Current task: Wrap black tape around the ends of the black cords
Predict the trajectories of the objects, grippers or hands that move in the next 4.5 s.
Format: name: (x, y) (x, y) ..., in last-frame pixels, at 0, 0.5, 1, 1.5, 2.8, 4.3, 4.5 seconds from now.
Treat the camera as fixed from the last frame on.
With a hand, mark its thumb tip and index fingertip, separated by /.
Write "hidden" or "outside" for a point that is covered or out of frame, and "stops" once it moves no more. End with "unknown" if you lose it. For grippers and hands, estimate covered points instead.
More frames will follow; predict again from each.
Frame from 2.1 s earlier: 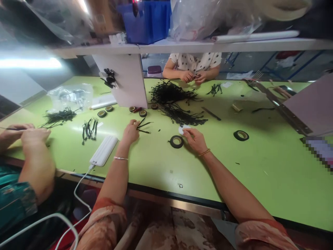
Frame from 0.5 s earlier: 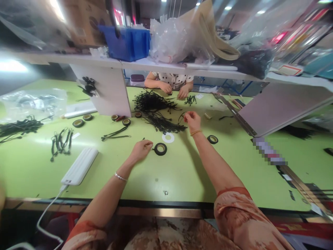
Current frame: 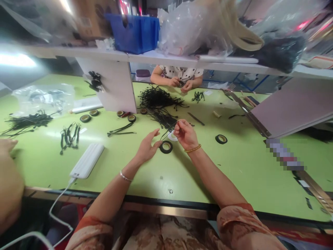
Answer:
black tape roll: (166, 147) (166, 147) (166, 147) (161, 141) (162, 140) (164, 147) (166, 144)
thin black cord: (168, 133) (157, 143) (152, 127) (157, 129) (164, 136) (161, 145) (163, 147)
left hand: (160, 141)/(159, 132) (160, 144)/(158, 149) (152, 137)/(151, 139) (153, 137)/(152, 135) (162, 142)/(159, 141) (163, 146)/(163, 147) (164, 147)/(164, 149)
right hand: (179, 122)/(179, 124) (162, 144)/(159, 143) (171, 133)/(170, 133) (162, 145)/(164, 147) (162, 140)/(165, 145) (170, 135)/(164, 138) (166, 143)/(164, 138)

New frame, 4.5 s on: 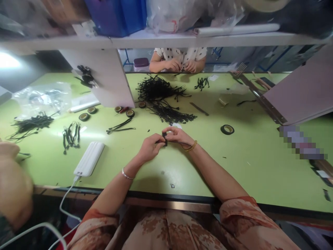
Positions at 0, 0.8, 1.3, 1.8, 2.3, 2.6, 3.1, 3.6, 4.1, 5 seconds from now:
black tape roll: (165, 139) (164, 134) (163, 133) (164, 137) (162, 133) (162, 134) (161, 133) (163, 135) (164, 132) (168, 135)
thin black cord: (162, 142) (159, 141) (165, 141) (157, 137) (156, 134) (156, 132) (157, 125) (156, 124) (165, 129) (165, 144)
left hand: (163, 142)/(163, 144) (161, 143)/(158, 139) (158, 141)/(158, 143) (156, 138)/(156, 141) unknown
right hand: (165, 138)/(163, 132) (164, 136)/(164, 127) (165, 139)/(165, 127) (164, 140)/(167, 132) (163, 142)/(165, 138) (164, 142)/(164, 139) (163, 142)/(162, 138) (165, 143)/(165, 137) (161, 142)/(163, 135) (171, 139)/(169, 127)

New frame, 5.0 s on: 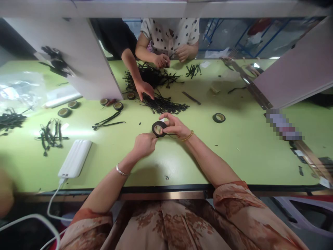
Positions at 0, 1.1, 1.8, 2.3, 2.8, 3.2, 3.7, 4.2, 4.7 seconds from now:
black tape roll: (159, 128) (158, 129) (154, 131) (162, 140) (157, 140) (157, 131) (159, 129) (160, 127) (156, 128)
white paper ring: (165, 122) (165, 122) (165, 122) (165, 122) (165, 122) (179, 112) (246, 87) stops
thin black cord: (158, 138) (154, 121) (155, 120) (170, 136) (169, 133) (165, 129) (156, 138) (155, 122) (152, 118)
left hand: (155, 139)/(154, 144) (152, 130)/(148, 132) (148, 129)/(147, 134) (160, 141)/(154, 145) (156, 139)/(152, 144) (158, 141)/(153, 144) (157, 141)/(154, 143) (151, 128)/(150, 134) (149, 125)/(147, 130)
right hand: (163, 131)/(161, 120) (163, 132)/(159, 129) (168, 116)/(166, 119) (173, 120)/(169, 128) (155, 133)/(154, 133) (158, 130)/(156, 125) unknown

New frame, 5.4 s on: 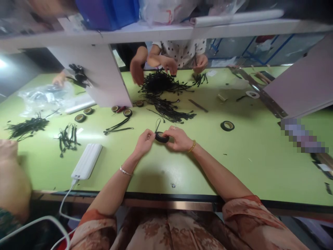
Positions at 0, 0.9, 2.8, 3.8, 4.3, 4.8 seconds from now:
thin black cord: (158, 126) (172, 137) (162, 129) (161, 127) (162, 126) (170, 134)
left hand: (155, 134)/(153, 137) (165, 144)/(163, 147) (160, 134)/(156, 138) (156, 134)/(155, 138) (156, 135)/(155, 140) (161, 138)/(161, 141)
right hand: (168, 143)/(163, 139) (171, 123)/(165, 131) (172, 141)/(165, 135) (162, 145)/(164, 134) (160, 141)/(163, 135) (173, 123)/(170, 129)

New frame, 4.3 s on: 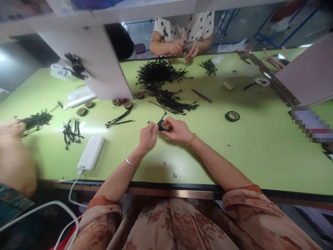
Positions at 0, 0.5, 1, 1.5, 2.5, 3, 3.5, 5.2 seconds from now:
thin black cord: (162, 117) (171, 126) (169, 133) (164, 128) (165, 122) (162, 121) hidden (163, 121)
left hand: (157, 127)/(156, 132) (162, 130)/(162, 133) (167, 137)/(166, 139) (163, 132)/(162, 137) (163, 129)/(161, 130) (158, 124)/(154, 128) unknown
right hand: (161, 133)/(164, 127) (174, 114)/(171, 121) (166, 125)/(171, 118) (172, 124)/(175, 115) (166, 133)/(166, 130) (161, 135)/(166, 133) (161, 133)/(162, 130) (164, 124)/(167, 121)

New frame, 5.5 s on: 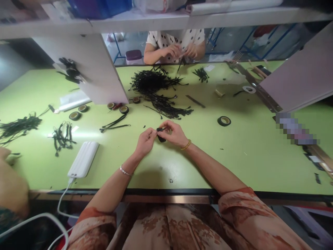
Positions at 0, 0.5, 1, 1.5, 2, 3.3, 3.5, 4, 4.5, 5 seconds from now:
black tape roll: (161, 135) (162, 136) (163, 135) (159, 137) (163, 132) (163, 129) (163, 130) (161, 133) (162, 132) (167, 126)
thin black cord: (159, 131) (160, 130) (161, 129) (161, 132) (160, 134) (156, 133) (153, 137) (158, 128) (160, 138) (165, 138)
left hand: (158, 131)/(154, 138) (158, 132)/(155, 138) (156, 134)/(157, 137) (156, 135)/(156, 138) (159, 137)/(158, 139) (159, 133)/(157, 138) (157, 131)/(154, 134) (157, 131)/(153, 134) (160, 138)/(160, 141) (163, 141)/(161, 144)
right hand: (157, 134)/(161, 129) (163, 127)/(162, 128) (165, 123)/(164, 125) (162, 129)/(163, 132) (164, 128)/(168, 132) (165, 131)/(168, 123) (164, 136)/(165, 129) (161, 143)/(165, 137) (160, 124)/(161, 126) (167, 121)/(171, 120)

